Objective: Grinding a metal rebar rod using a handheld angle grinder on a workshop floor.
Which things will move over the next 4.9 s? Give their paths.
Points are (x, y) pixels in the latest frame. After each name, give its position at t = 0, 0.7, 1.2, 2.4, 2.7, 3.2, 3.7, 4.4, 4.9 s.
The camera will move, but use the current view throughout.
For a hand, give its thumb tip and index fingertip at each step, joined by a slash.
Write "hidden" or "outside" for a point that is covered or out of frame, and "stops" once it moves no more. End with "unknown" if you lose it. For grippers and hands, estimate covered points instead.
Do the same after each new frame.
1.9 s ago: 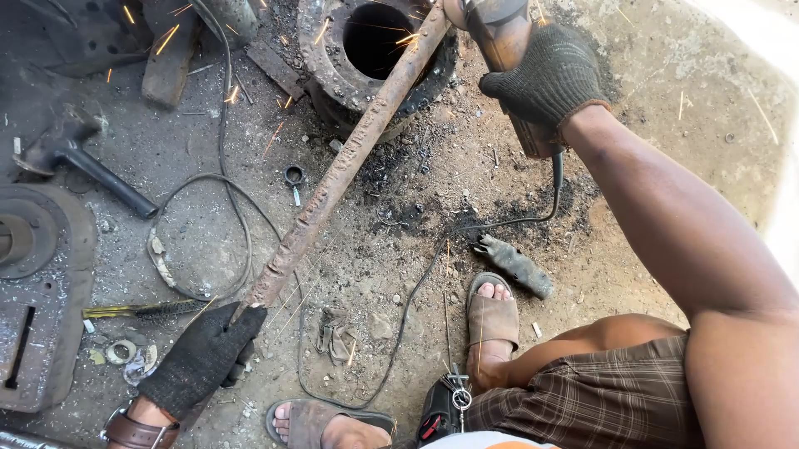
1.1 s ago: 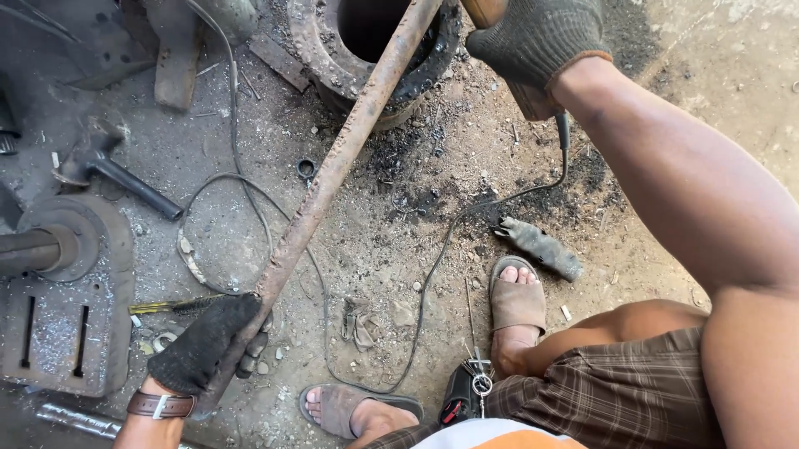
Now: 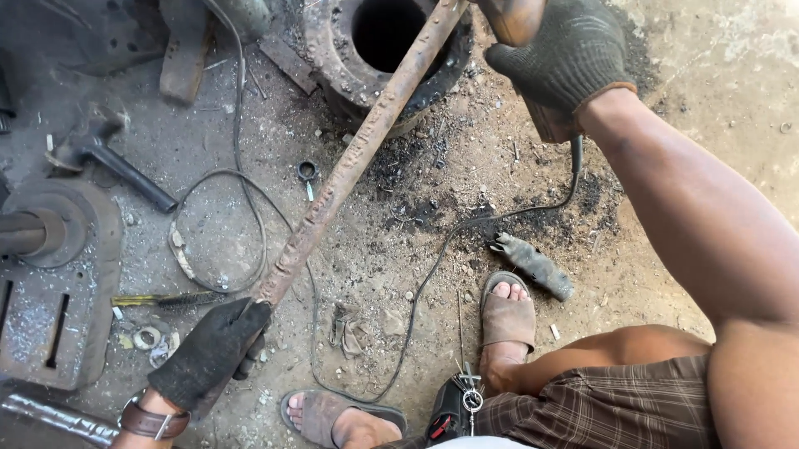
corded angle grinder: (534, 50) (534, 43) (535, 45) (537, 51) (528, 53) (528, 51) (523, 52) (528, 45) (514, 48)
right hand: (489, 51)/(545, 40) (499, 53)/(550, 19) (501, 54)/(543, 47) (506, 59)/(546, 50) (502, 66)/(540, 54) (505, 56)/(539, 57) (503, 54)/(526, 57) (506, 48)/(521, 42) (492, 64)/(537, 25)

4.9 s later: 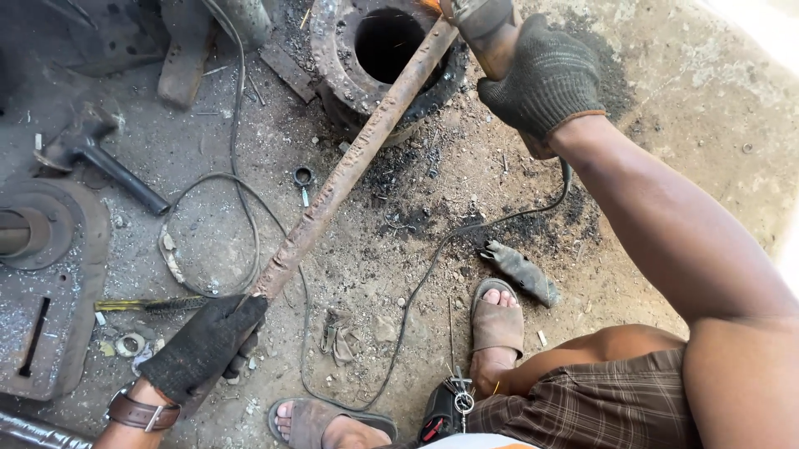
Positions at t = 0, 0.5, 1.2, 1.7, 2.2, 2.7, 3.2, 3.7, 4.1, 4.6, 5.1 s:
corded angle grinder: (507, 65) (523, 55) (520, 58) (521, 65) (522, 66) (522, 68) (521, 68) (549, 31) (521, 52) (515, 57) (507, 61)
left hand: (262, 298)/(255, 332) (267, 300)/(254, 333) (267, 298)/(248, 328) (267, 300)/(249, 329) (266, 299)/(247, 327) (267, 301)/(247, 329) (267, 300)/(252, 330) (251, 304)/(235, 329) (267, 310)/(240, 304) (268, 310)/(251, 324) (269, 311)/(250, 328)
right hand: (487, 79)/(528, 45) (502, 66)/(536, 44) (498, 73)/(534, 50) (499, 78)/(542, 50) (500, 82)/(545, 53) (502, 81)/(545, 53) (501, 80)/(542, 58) (512, 34)/outside (493, 55)/(530, 44) (492, 62)/(520, 51) (477, 69)/(510, 45)

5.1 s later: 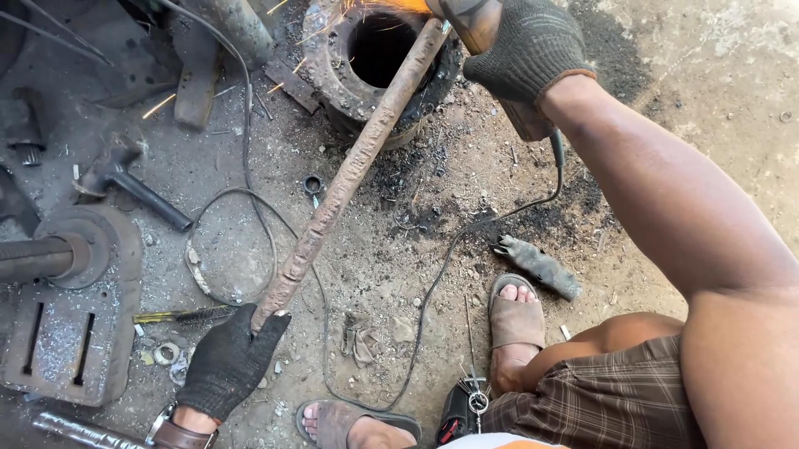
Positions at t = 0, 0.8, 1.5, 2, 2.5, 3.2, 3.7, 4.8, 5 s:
left hand: (283, 317)/(268, 334) (284, 316)/(269, 333) (286, 315)/(264, 318) (286, 315)/(264, 329) (282, 316)/(268, 331) (284, 317)/(273, 333) stops
right hand: (469, 64)/(502, 36) (475, 63)/(509, 48) (478, 59)/(503, 41) (472, 66)/(507, 31) (474, 62)/(512, 47) (477, 58)/(516, 48) (478, 63)/(515, 50) (476, 61)/(515, 54) (473, 63)/(509, 57)

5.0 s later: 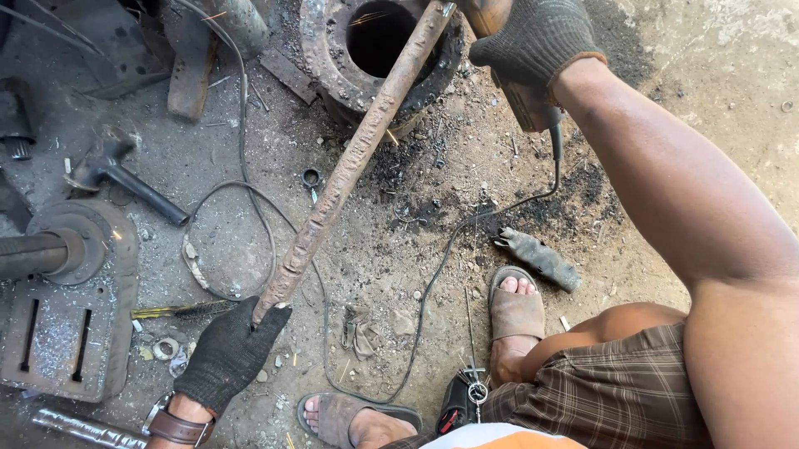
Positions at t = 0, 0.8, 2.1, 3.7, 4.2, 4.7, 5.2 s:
right hand: (475, 50)/(512, 44) (481, 50)/(518, 27) unknown

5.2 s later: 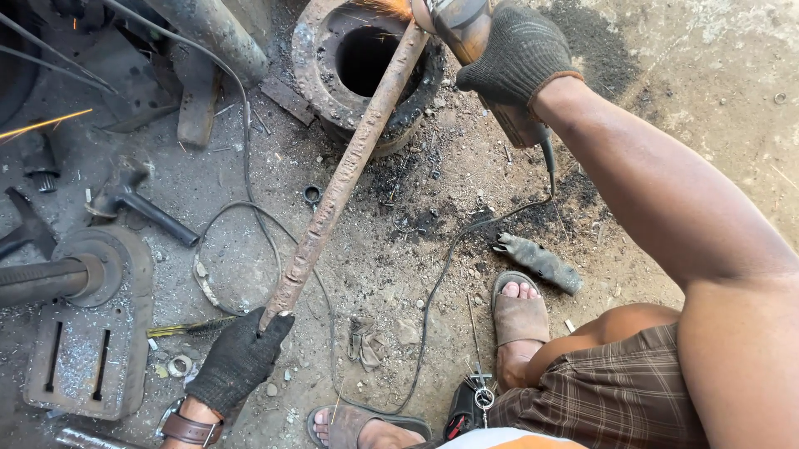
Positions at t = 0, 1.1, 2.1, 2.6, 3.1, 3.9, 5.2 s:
right hand: (457, 77)/(494, 40) (449, 86)/(480, 41) (460, 75)/(487, 51) (466, 73)/(498, 61) (469, 79)/(495, 52) (461, 91)/(496, 44) (463, 95)/(500, 45)

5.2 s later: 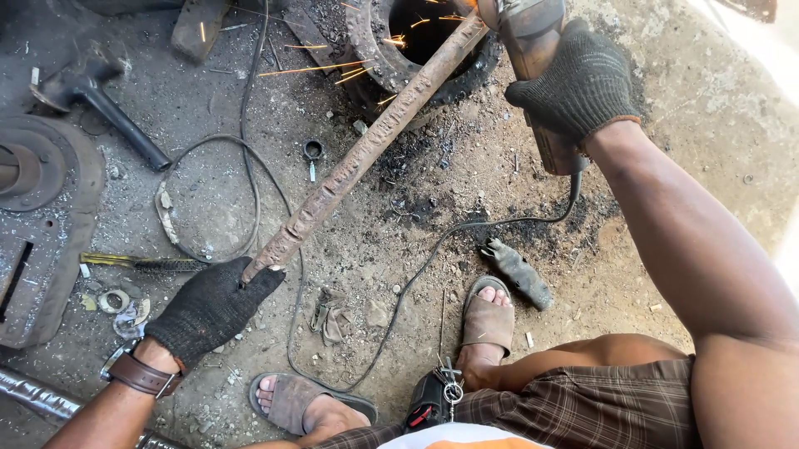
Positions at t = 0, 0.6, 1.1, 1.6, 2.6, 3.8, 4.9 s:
right hand: (514, 92)/(565, 52) (513, 93)/(564, 54) (514, 93)/(565, 54) (515, 93)/(564, 53) (508, 80)/(537, 63) (511, 70)/(542, 54) (523, 78)/(547, 65)

